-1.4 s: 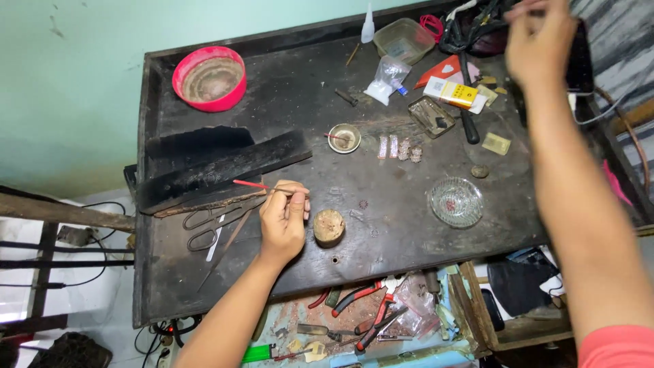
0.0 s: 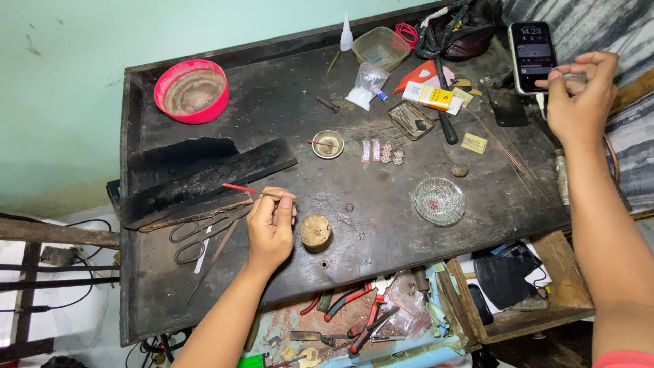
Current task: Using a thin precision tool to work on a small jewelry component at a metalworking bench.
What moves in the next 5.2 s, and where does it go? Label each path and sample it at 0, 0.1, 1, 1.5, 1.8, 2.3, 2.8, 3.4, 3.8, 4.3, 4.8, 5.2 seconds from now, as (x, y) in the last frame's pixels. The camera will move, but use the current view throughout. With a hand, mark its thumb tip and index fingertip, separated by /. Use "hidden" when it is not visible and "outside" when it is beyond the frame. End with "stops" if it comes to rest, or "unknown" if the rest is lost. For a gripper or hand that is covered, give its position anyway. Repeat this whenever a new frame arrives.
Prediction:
thin red-handled needle file: (257, 191) (258, 191) (247, 199) (260, 202) (271, 201) (277, 201) (276, 195) (277, 195) (277, 202) stops
small copper jewelry piece: hidden hidden (303, 196) (305, 211) (309, 210) stops
left hand: (286, 198)/(294, 203) (285, 198)/(293, 204) (277, 198)/(287, 200) (284, 203)/(293, 207) (291, 203)/(297, 216) (295, 203)/(300, 217) (297, 202)/(302, 212) (296, 203)/(303, 212) (297, 205)/(305, 215) (298, 207)/(305, 217) (299, 207)/(308, 214) (298, 205)/(303, 216)
right hand: (559, 71)/(578, 64) (560, 69)/(578, 62) (308, 194)/(303, 184) (313, 209)/(306, 202) (320, 211)/(315, 203) (318, 212)/(313, 202) (318, 211)/(319, 207) stops

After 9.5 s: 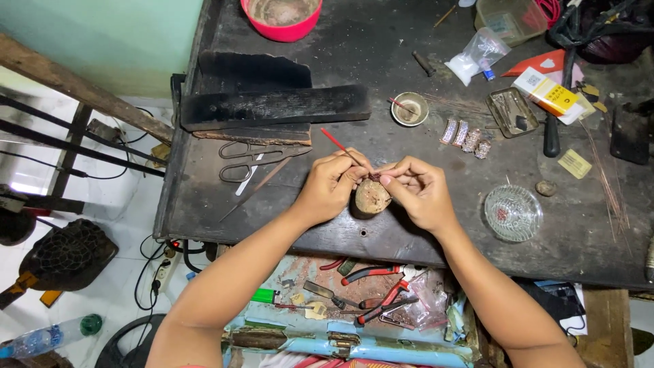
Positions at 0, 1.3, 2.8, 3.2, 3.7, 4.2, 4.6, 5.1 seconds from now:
thin red-handled needle file: (345, 151) (347, 144) (342, 171) (341, 153) (346, 151) (344, 166) (339, 155) (345, 148)
left hand: (366, 162)/(357, 185) (367, 158)/(367, 175) (363, 168)/(368, 179) (362, 160)/(358, 180) (366, 161)/(357, 183) (363, 167)/(368, 179) (359, 160)/(360, 175) (366, 160)/(362, 179)

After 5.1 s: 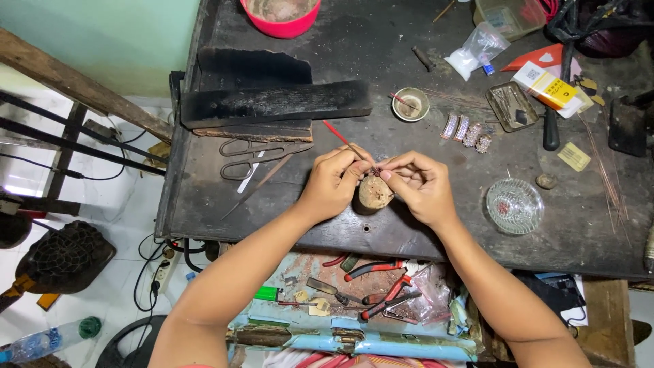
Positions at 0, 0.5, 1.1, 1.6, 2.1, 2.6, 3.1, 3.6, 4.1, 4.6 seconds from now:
thin red-handled needle file: (348, 144) (349, 154) (348, 152) (345, 155) (345, 153) (346, 147) (346, 144) (347, 147) (344, 159) (343, 160)

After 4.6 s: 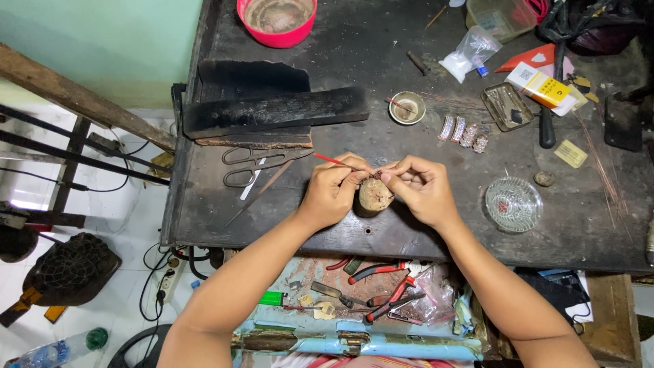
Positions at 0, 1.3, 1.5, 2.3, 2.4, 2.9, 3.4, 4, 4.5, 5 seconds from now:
thin red-handled needle file: (342, 164) (345, 166) (345, 168) (346, 169) (346, 169) (347, 166) (347, 166) (347, 164) (346, 156) (348, 151)
right hand: (385, 176)/(392, 178) (383, 176)/(386, 171) (382, 176)/(387, 171) (383, 176)/(387, 170) (383, 176)/(386, 170) (382, 175)/(385, 168) (383, 175)/(380, 164) (383, 174)/(382, 163) (383, 175)/(383, 165) (383, 178)/(387, 171)

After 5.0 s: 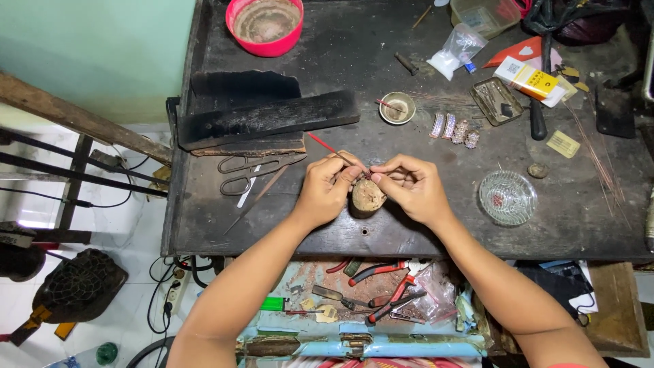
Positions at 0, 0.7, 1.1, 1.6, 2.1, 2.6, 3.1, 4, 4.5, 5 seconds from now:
thin red-handled needle file: (338, 154) (338, 167) (338, 171) (337, 155) (338, 162) (337, 170) (337, 172) (336, 158) (338, 157) (337, 173)
left hand: (358, 161)/(362, 173) (360, 165)/(363, 180) (359, 168)/(364, 181) (359, 161)/(359, 178) (360, 166)/(354, 187) (360, 169)/(364, 178) (360, 169)/(364, 179) (359, 163)/(358, 181) (359, 162)/(358, 182) (358, 170)/(364, 180)

